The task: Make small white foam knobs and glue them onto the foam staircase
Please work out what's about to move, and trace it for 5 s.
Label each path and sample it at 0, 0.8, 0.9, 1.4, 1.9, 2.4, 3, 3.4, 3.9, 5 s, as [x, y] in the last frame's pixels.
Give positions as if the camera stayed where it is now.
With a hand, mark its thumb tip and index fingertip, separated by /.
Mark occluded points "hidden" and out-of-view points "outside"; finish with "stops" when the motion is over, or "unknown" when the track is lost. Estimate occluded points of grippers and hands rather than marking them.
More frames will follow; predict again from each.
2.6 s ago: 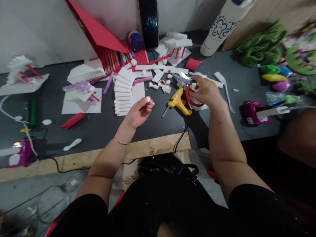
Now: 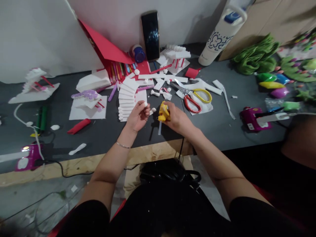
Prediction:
right hand: [163, 120]/[161, 106] [151, 57]/[160, 44] [149, 56]/[158, 43] [144, 54]/[157, 41] [146, 53]/[157, 41] [146, 51]/[157, 44] [150, 49]/[161, 40] [150, 51]/[159, 41] [158, 41]/[160, 44] [149, 54]/[164, 45]

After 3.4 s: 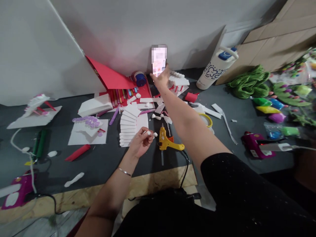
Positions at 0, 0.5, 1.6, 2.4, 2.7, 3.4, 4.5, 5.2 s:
right hand: [152, 75]/[161, 67] [160, 68]/[161, 69] [151, 78]/[166, 70] [153, 77]/[165, 68] [151, 77]/[164, 67] [153, 74]/[166, 68] [157, 82]/[154, 74] [157, 85]/[153, 77]

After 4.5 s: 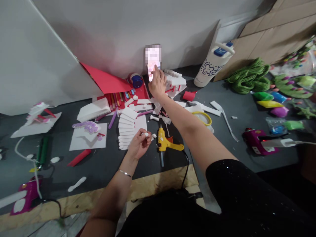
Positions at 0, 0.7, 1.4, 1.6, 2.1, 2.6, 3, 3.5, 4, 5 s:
right hand: [153, 83]/[150, 75] [154, 86]/[150, 79] [154, 88]/[151, 83] [154, 89]/[150, 84] [154, 88]/[149, 83] [154, 87]/[150, 81] [154, 86]/[149, 80] [147, 76]/[143, 69] [153, 86]/[148, 80] [146, 73]/[141, 67]

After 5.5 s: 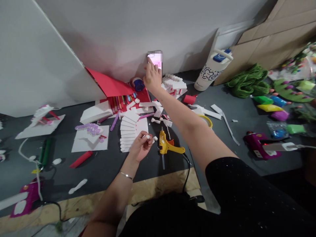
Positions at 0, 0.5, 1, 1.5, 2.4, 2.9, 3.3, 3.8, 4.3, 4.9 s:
small white foam knob: [148, 137] [148, 137] [148, 137] [148, 136] [148, 133] [154, 134] stops
left hand: [149, 138]/[145, 137] [149, 138]/[146, 137] [150, 137]/[146, 137] [149, 138]/[146, 137] [150, 134]/[144, 134] [157, 135]/[152, 134] [154, 136]/[151, 134] stops
right hand: [148, 78]/[143, 71] [148, 77]/[143, 72] [147, 79]/[142, 72] [151, 87]/[146, 81] [153, 111]/[154, 115] [153, 98]/[148, 93] [147, 84]/[144, 80] [146, 79]/[142, 74] [144, 90]/[142, 85] [146, 83]/[144, 77]

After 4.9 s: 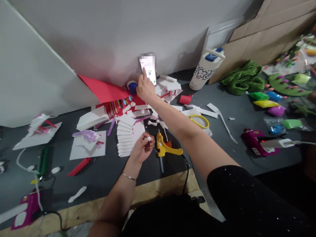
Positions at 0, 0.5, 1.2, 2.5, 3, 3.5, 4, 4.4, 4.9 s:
right hand: [141, 86]/[139, 81] [141, 82]/[138, 77] [143, 90]/[141, 86] [145, 94]/[142, 89] [149, 79]/[147, 72] [143, 82]/[139, 76] [143, 92]/[141, 88] [147, 96]/[145, 92] [147, 92]/[144, 87]

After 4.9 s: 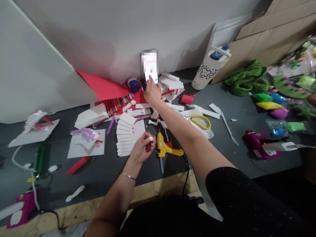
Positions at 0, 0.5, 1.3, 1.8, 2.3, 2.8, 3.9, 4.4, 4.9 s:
right hand: [148, 91]/[145, 85] [147, 87]/[145, 81] [146, 81]/[141, 72] [147, 89]/[144, 86] [148, 87]/[145, 76] [149, 94]/[147, 94] [148, 95]/[148, 91] [150, 92]/[148, 87] [151, 91]/[147, 86]

